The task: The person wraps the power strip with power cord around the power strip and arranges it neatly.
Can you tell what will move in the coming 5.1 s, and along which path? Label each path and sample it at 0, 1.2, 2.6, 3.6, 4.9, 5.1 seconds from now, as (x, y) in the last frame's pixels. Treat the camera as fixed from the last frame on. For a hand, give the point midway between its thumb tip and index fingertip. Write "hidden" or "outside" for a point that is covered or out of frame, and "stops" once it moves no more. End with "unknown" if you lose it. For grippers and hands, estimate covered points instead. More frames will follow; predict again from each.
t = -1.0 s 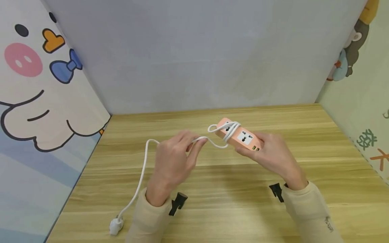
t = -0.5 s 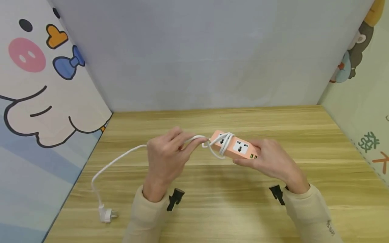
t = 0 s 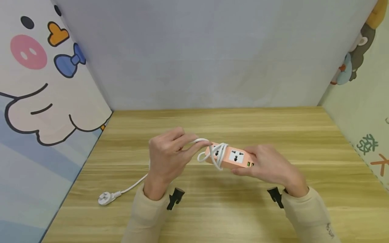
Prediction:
pink power strip with white cord: (229, 157) (224, 178) (228, 179) (238, 156) (245, 133) (244, 134)
left hand: (201, 142) (208, 148) (215, 152) (221, 148) (223, 153) (222, 154)
right hand: (232, 166) (229, 184) (231, 184) (236, 161) (242, 145) (242, 146)

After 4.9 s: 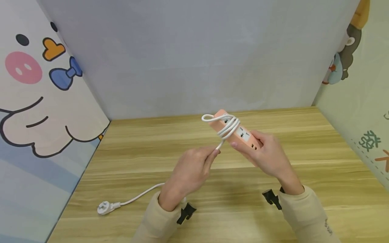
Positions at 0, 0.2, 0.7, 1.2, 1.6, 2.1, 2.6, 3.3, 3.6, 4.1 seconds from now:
pink power strip with white cord: (236, 132) (235, 133) (231, 134) (240, 128) (240, 128) (235, 130) (229, 135) (224, 141) (222, 144) (221, 148)
right hand: (234, 145) (234, 146) (229, 146) (238, 141) (239, 142) (236, 144) (230, 149) (224, 150) (222, 153) (219, 156)

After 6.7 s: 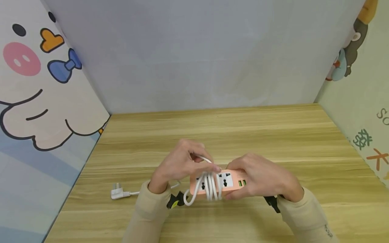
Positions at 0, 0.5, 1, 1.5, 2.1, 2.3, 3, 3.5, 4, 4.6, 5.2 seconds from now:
pink power strip with white cord: (218, 182) (218, 187) (218, 186) (220, 180) (229, 158) (230, 154) (229, 143) (230, 136) (229, 133) (237, 126) (236, 128)
left hand: (213, 167) (214, 170) (216, 167) (218, 158) (218, 155) (220, 147) (215, 144) (216, 143) (218, 145) (214, 152) (216, 158)
right hand: (222, 187) (222, 190) (221, 188) (221, 184) (225, 164) (225, 159) (225, 150) (224, 145) (224, 143) (233, 140) (234, 142)

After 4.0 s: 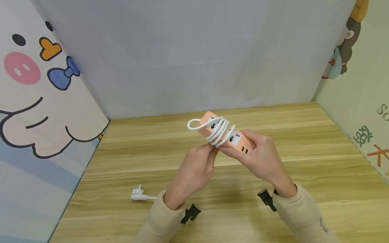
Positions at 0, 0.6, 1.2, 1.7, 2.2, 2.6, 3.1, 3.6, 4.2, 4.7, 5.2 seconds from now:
pink power strip with white cord: (227, 133) (235, 126) (233, 128) (231, 129) (233, 128) (233, 129) (230, 132) (228, 136) (225, 143) (223, 152) (222, 162)
left hand: (216, 146) (212, 153) (214, 159) (212, 160) (211, 155) (210, 153) (207, 149) (204, 147) (202, 147) (199, 148) (202, 151)
right hand: (222, 144) (231, 140) (232, 142) (230, 142) (232, 142) (232, 142) (230, 143) (227, 146) (224, 154) (224, 161) (225, 170)

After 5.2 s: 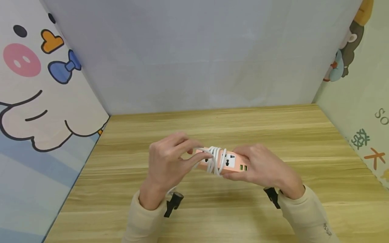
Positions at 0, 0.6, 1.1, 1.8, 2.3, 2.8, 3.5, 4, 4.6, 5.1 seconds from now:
pink power strip with white cord: (222, 161) (221, 173) (220, 179) (220, 185) (223, 185) (224, 178) (238, 143) (240, 128) (254, 120) (254, 118)
left hand: (204, 151) (204, 157) (205, 159) (210, 161) (211, 150) (215, 148) (217, 144) (226, 146) (226, 152) (227, 154)
right hand: (225, 169) (222, 178) (222, 183) (222, 188) (224, 185) (225, 180) (236, 147) (236, 137) (247, 129) (247, 128)

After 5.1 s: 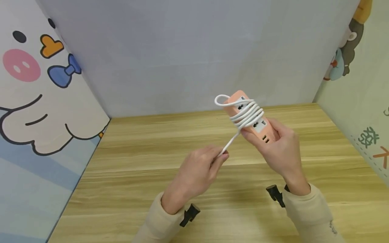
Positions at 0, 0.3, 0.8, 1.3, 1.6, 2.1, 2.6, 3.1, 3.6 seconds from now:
pink power strip with white cord: (250, 119) (249, 119) (247, 120) (240, 124) (237, 128) (229, 132) (228, 133) (226, 135) (218, 142)
left hand: (223, 156) (220, 158) (220, 155) (218, 155) (218, 150) (218, 151) (217, 158) (213, 149) (202, 142)
right hand: (244, 129) (244, 129) (244, 129) (238, 131) (236, 135) (232, 139) (230, 141) (228, 142) (221, 147)

